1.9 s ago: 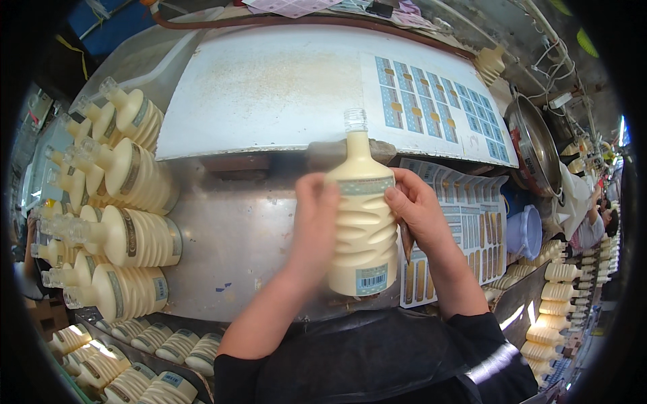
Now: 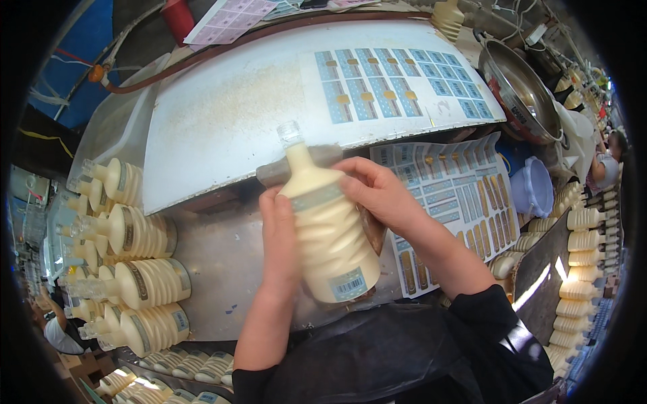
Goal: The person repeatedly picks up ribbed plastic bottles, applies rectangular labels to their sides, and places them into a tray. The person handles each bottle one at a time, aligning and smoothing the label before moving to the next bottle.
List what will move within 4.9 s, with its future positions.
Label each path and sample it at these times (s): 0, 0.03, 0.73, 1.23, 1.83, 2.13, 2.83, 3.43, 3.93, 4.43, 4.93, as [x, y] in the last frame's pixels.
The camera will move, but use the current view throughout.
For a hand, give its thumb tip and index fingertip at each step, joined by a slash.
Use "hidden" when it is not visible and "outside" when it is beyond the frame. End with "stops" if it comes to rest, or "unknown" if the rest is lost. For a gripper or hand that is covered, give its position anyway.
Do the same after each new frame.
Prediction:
cream ribbed plastic bottle: [328, 230] [328, 230] [328, 231] [331, 237] [336, 234] [330, 230] [342, 250] [331, 228] [276, 245] hidden hidden
cream ribbed plastic bottle: hidden hidden hidden hidden hidden hidden hidden hidden hidden [551, 383] [536, 378]
flat brown scraper card: [373, 229] [374, 229] [330, 161] [304, 157] [303, 154] [345, 148] [269, 155] [378, 264] [400, 277] [498, 313] [535, 384]
left hand: [268, 196]/[289, 189] [268, 196]/[290, 189] [281, 200]/[288, 191] [270, 203]/[293, 189] [289, 192]/[291, 188] [277, 193]/[290, 187] [288, 197]/[289, 184] [282, 184]/[293, 177] [206, 246]/[204, 234] [114, 240]/[111, 244] [130, 138]/[95, 145]
right hand: [339, 178]/[330, 176] [340, 177]/[331, 176] [332, 155]/[333, 129] [316, 161]/[309, 133] [317, 155]/[310, 127] [355, 148]/[351, 121] [276, 178]/[279, 156] [388, 264]/[378, 249] [403, 283]/[395, 270] [515, 283]/[516, 273] [551, 380]/[551, 394]

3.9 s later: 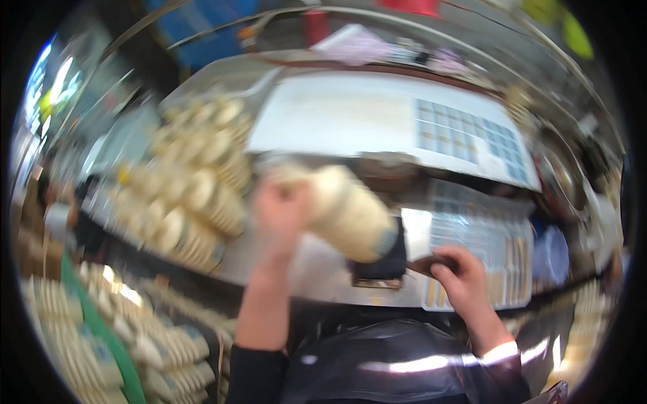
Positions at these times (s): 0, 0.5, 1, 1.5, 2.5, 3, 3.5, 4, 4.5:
cream ribbed plastic bottle: [342, 212] hidden hidden hidden [240, 193] stops
cream ribbed plastic bottle: hidden hidden hidden hidden [394, 213] [380, 216] [375, 212] [378, 213] [396, 213]
flat brown scraper card: [427, 266] [496, 352] hidden outside [420, 251] [455, 265] [456, 279] [457, 293] [457, 305]
left hand: [300, 181]/[297, 178] [202, 160]/[195, 163] [282, 88]/[254, 78] [442, 141]/[439, 112] [390, 224]/[374, 192] [378, 222]/[356, 188] [370, 228]/[342, 195] [371, 235]/[344, 201] [396, 264]/[400, 239]
right hand: [428, 273]/[425, 257] [517, 326]/[519, 317] unknown

